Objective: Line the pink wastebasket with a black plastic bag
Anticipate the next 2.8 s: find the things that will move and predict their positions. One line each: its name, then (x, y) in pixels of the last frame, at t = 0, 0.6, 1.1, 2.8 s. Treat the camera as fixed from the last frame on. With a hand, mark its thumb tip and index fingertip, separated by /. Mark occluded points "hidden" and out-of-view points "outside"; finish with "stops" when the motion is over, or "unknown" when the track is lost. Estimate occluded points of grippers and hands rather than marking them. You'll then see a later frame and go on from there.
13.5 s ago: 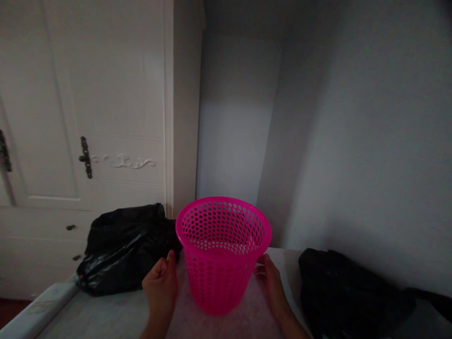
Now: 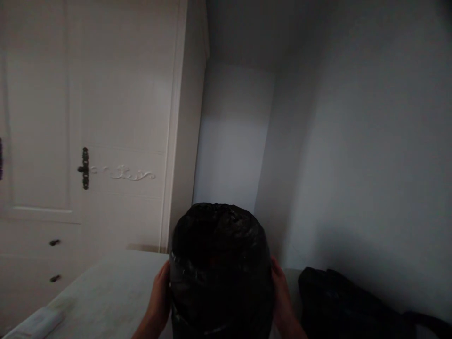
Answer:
black plastic bag: (220, 271) (219, 278) (211, 274) (226, 276)
pink perforated wastebasket: hidden hidden (203, 282) (216, 289)
left hand: (177, 265)/(180, 260) (169, 260)/(179, 237) (179, 259)/(189, 252) (191, 232)/(195, 227)
right hand: (265, 261)/(261, 252) (210, 276)/(203, 274) unknown

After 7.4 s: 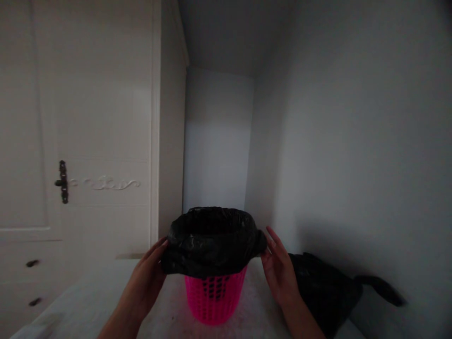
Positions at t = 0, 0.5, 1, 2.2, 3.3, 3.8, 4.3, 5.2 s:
black plastic bag: (213, 243) (212, 246) (211, 247) (213, 244) (191, 219) (126, 203) (112, 223) (55, 308)
black plastic bag: (325, 292) (325, 292) (325, 292) (325, 292) (325, 292) (325, 292) (297, 253) (247, 183)
pink perforated wastebasket: (215, 284) (214, 288) (211, 290) (207, 278) stops
left hand: (169, 245)/(172, 236) (168, 251)/(167, 236) (165, 253)/(167, 238) (186, 229)/(186, 224) (163, 200)/(164, 194) (63, 225)/(68, 197) unknown
right hand: (271, 241)/(268, 228) (268, 243)/(266, 228) (263, 250)/(261, 233) (251, 233)/(251, 226) (228, 193)/(220, 190) (264, 227)/(260, 219) unknown

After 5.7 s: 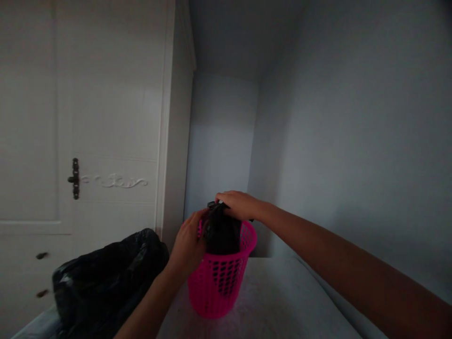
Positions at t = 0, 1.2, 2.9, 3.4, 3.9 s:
black plastic bag: (222, 234) (225, 228) (221, 237) (205, 252) (206, 248)
left hand: (207, 228)/(212, 210) (206, 213)/(211, 211) (229, 260)/(228, 266) (182, 260)/(182, 258) (209, 235)/(195, 229)
right hand: (224, 209)/(217, 205) (245, 213)/(229, 205) (268, 232)/(268, 226) (257, 260)/(267, 262) (229, 264)/(233, 233)

